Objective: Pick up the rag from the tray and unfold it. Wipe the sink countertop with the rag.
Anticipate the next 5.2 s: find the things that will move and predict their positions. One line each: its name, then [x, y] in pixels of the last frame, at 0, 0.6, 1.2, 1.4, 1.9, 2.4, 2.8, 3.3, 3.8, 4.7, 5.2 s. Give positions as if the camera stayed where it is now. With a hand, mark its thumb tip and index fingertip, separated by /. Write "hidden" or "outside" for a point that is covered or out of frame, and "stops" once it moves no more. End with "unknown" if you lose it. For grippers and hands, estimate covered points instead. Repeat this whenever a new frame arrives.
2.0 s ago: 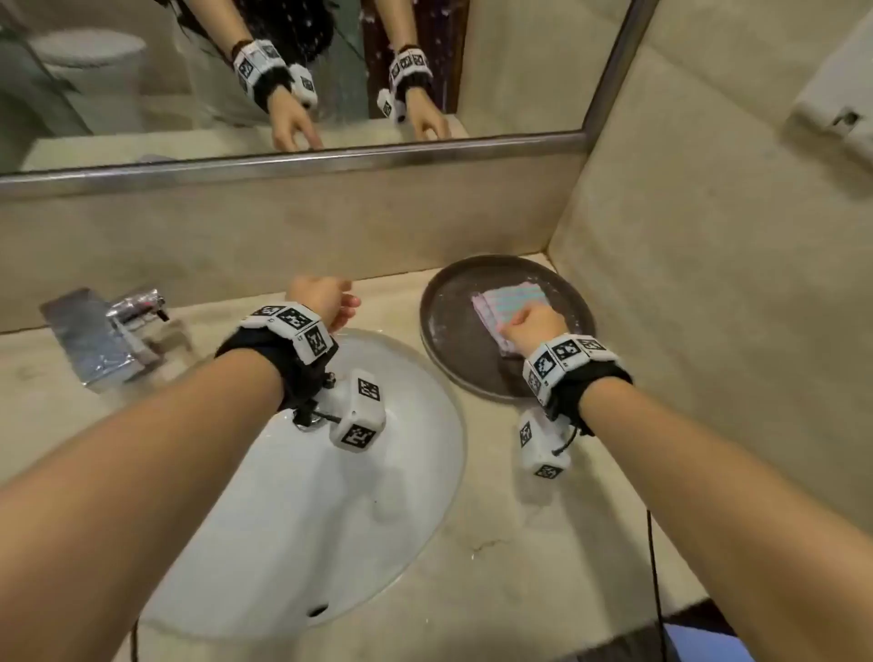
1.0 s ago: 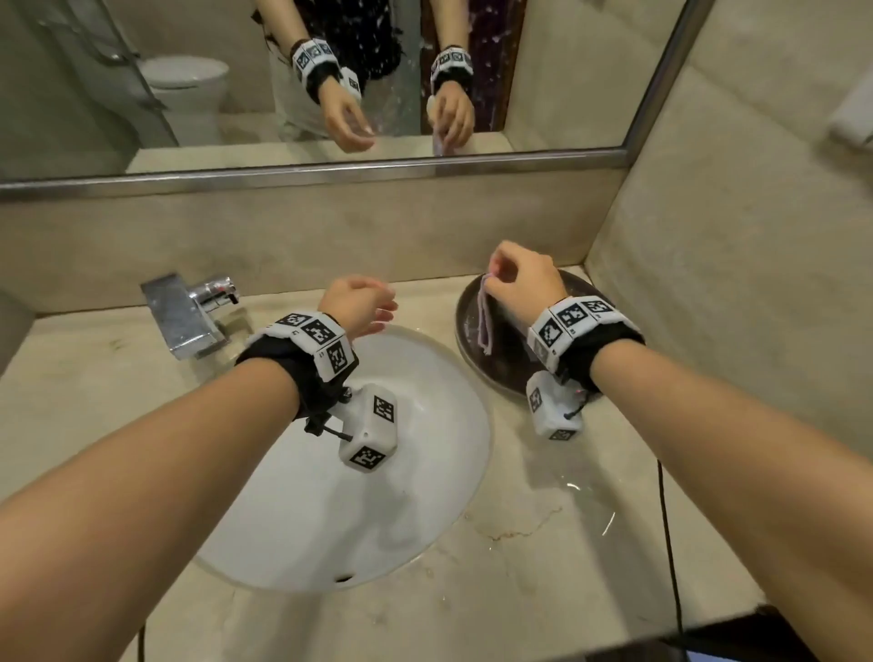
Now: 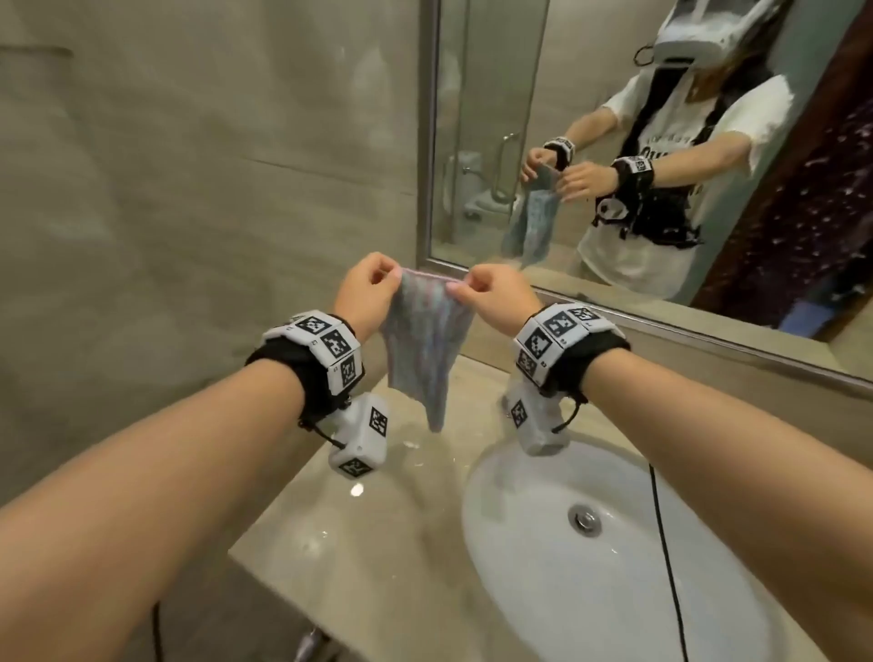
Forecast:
blue and pink striped rag: [426, 337] [386, 342] [390, 476] [387, 473] [403, 460] [436, 408] [446, 383] [445, 380] [420, 421] [350, 526] [363, 556]
left hand: [397, 270]/[401, 273] [324, 274]/[327, 278] [359, 459]/[356, 445] [363, 484]/[362, 453] [385, 490]/[385, 447] [420, 421]/[427, 389] [436, 397]/[441, 369] [432, 397]/[439, 367] [395, 458]/[398, 418] [322, 589]/[320, 530] [335, 622]/[340, 555]
right hand: [445, 288]/[460, 302] [413, 318]/[450, 314] [432, 452]/[437, 436] [415, 491]/[417, 454] [437, 486]/[439, 443] [451, 431]/[470, 399] [456, 404]/[483, 382] [460, 405]/[485, 383] [440, 456]/[451, 420] [390, 570]/[388, 510] [406, 625]/[413, 551]

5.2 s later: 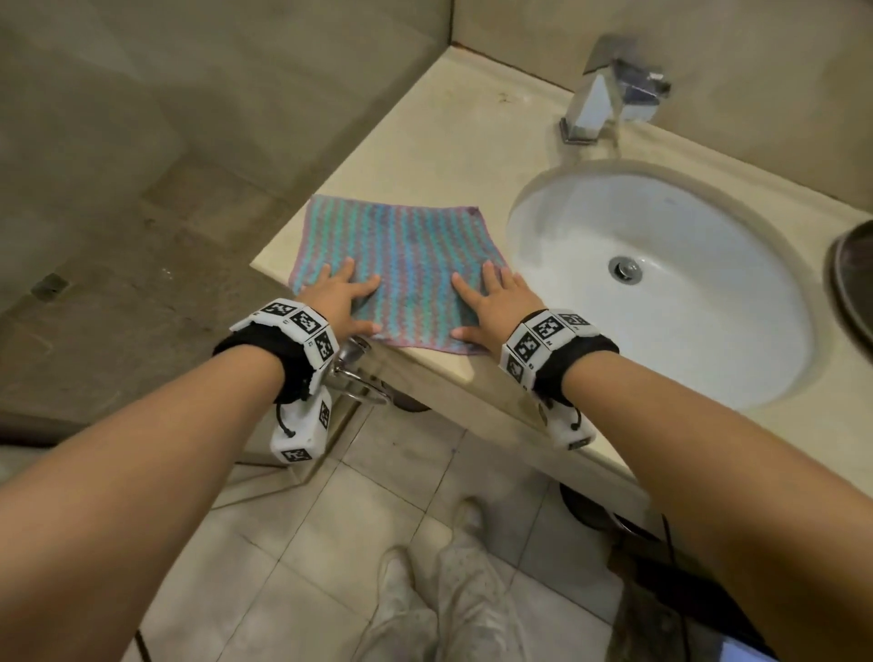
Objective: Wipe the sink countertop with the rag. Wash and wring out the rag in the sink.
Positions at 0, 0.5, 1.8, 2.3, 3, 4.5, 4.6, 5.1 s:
blue and pink striped rag: [402, 270] [474, 320] outside outside outside [760, 311] [758, 275] [770, 175]
left hand: [377, 326]/[376, 271] [457, 364]/[452, 317] outside outside [871, 456]/outside [738, 276]/[747, 267] [731, 245]/[743, 230] [727, 184]/[739, 150]
right hand: [450, 331]/[455, 270] [518, 399]/[522, 331] outside outside outside [804, 329]/[802, 320] [802, 296]/[806, 288] [799, 208]/[824, 197]

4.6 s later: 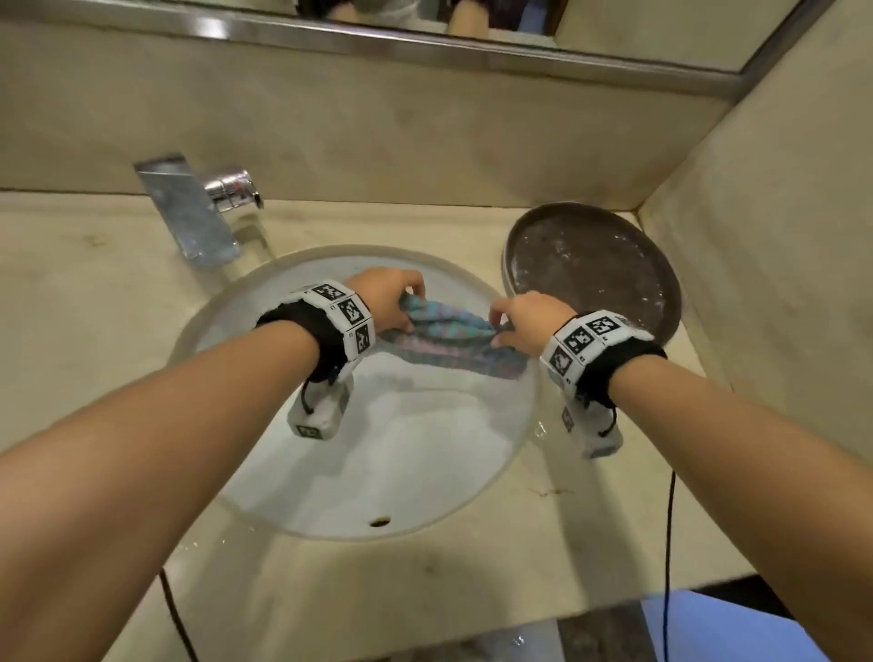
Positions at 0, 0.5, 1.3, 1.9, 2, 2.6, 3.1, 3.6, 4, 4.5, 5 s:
blue and pink striped rag: [450, 336] [416, 226] [335, 231] [413, 234] [417, 235] [372, 226] [332, 191] [256, 197] [261, 227] [313, 232] [323, 240]
left hand: [410, 324]/[416, 297] [383, 253]/[379, 210] [335, 241]/[331, 222] [414, 264]/[402, 232] [417, 267]/[405, 228] [366, 237]/[361, 224] [314, 169]/[323, 152] [206, 177]/[203, 154] [299, 269]/[298, 245] [296, 239]/[286, 243] [295, 241]/[292, 256]
right hand: [490, 339]/[493, 324] [453, 249]/[470, 225] [381, 253]/[354, 214] [463, 250]/[452, 236] [464, 248]/[456, 242] [414, 192]/[383, 174] [309, 273]/[311, 172] [264, 187]/[255, 191] [261, 203]/[243, 171] [322, 226]/[333, 237] [332, 237]/[340, 242]

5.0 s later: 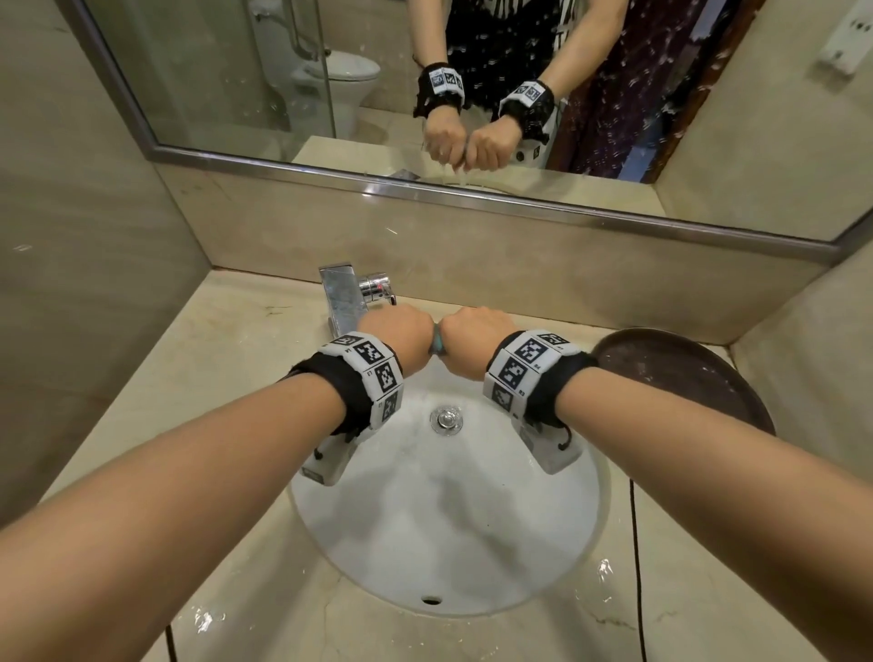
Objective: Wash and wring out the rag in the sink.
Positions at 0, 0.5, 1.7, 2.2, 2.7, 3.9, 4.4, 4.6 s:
blue and pink striped rag: [436, 338] [440, 308] [436, 311] [437, 329] [418, 338] [76, 399] [105, 359] [108, 309]
left hand: [417, 336]/[411, 346] [450, 328]/[437, 318] [419, 307]/[420, 299] [414, 326]/[405, 326] [393, 346]/[399, 319] [74, 394]/[18, 367] [9, 323]/outside outside
right hand: [445, 338]/[449, 341] [444, 327]/[456, 264] [428, 341]/[426, 315] [440, 342]/[452, 353] [414, 375]/[422, 344] [12, 344]/[67, 350] [117, 294]/[126, 298] [154, 223]/[155, 221]

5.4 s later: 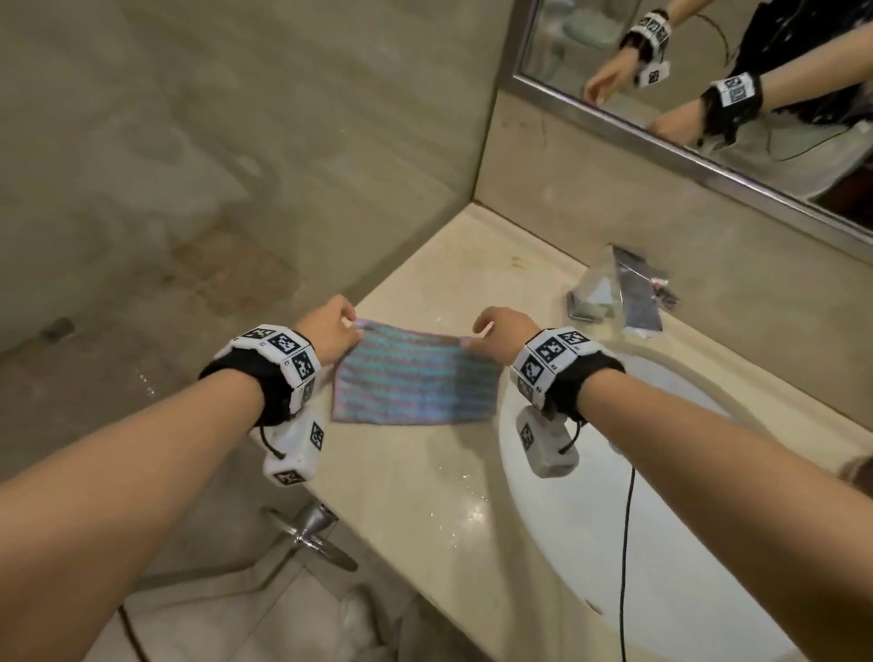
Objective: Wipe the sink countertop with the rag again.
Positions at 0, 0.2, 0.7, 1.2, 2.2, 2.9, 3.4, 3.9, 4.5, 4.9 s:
blue and pink striped rag: [415, 377] [413, 377] [451, 322] [492, 265] [487, 280] [402, 352] [378, 395] [395, 467] [447, 530] [521, 593]
left hand: [363, 331]/[355, 324] [385, 339]/[388, 323] [436, 345]/[443, 307] [480, 283]/[487, 253] [471, 302]/[483, 268] [377, 383]/[386, 327] [356, 432]/[357, 374] [380, 510]/[373, 443] [430, 575]/[423, 493] [493, 633]/[498, 543]
right hand: [460, 342]/[476, 331] [450, 360]/[459, 341] [464, 350]/[488, 304] [494, 288]/[528, 258] [494, 310]/[525, 269] [416, 388]/[443, 331] [397, 427]/[418, 374] [419, 506]/[438, 441] [476, 591]/[487, 516] outside/[564, 587]

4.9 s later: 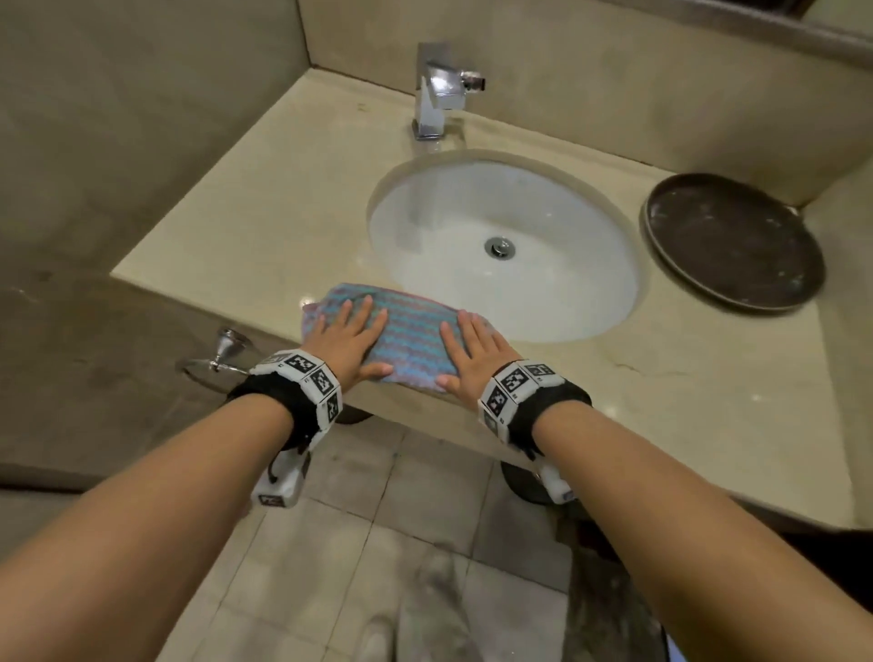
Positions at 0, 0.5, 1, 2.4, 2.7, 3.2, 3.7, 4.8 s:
blue and pink striped rag: [408, 334] [583, 390] [698, 356] [759, 385] [749, 425] [715, 453] [644, 424] [585, 167]
left hand: [391, 367]/[384, 308] [558, 413]/[568, 354] [665, 375]/[679, 323] [715, 387]/[749, 365] [702, 436]/[741, 406] [664, 470]/[704, 435] [592, 400]/[627, 409] [544, 134]/[557, 153]
right hand: [436, 376]/[444, 325] [603, 431]/[627, 385] [707, 392]/[739, 360] [759, 424]/[813, 415] [751, 468]/[809, 457] [718, 499]/[781, 477] [696, 468]/[691, 466] [627, 174]/[623, 183]

